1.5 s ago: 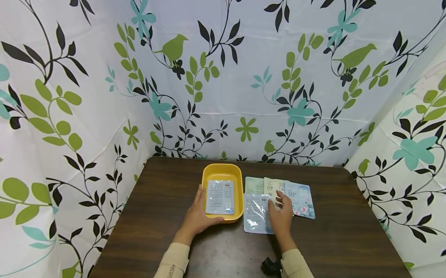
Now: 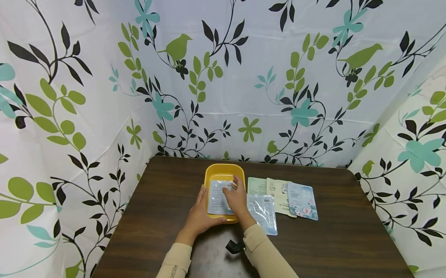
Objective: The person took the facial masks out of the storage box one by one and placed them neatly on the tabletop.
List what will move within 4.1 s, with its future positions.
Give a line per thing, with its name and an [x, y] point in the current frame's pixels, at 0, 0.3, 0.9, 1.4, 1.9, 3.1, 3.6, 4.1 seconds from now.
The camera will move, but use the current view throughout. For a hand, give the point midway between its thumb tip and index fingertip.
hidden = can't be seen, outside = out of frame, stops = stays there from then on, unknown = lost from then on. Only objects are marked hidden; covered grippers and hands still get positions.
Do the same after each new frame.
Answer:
silvery pale blue facial mask packet: [222, 198] [222, 197] [221, 197] [219, 195] [219, 193] [245, 172] [270, 189] [282, 212]
right hand: [225, 180] [225, 185] [222, 185] [219, 187] [221, 187] [251, 168] [276, 184] [288, 205]

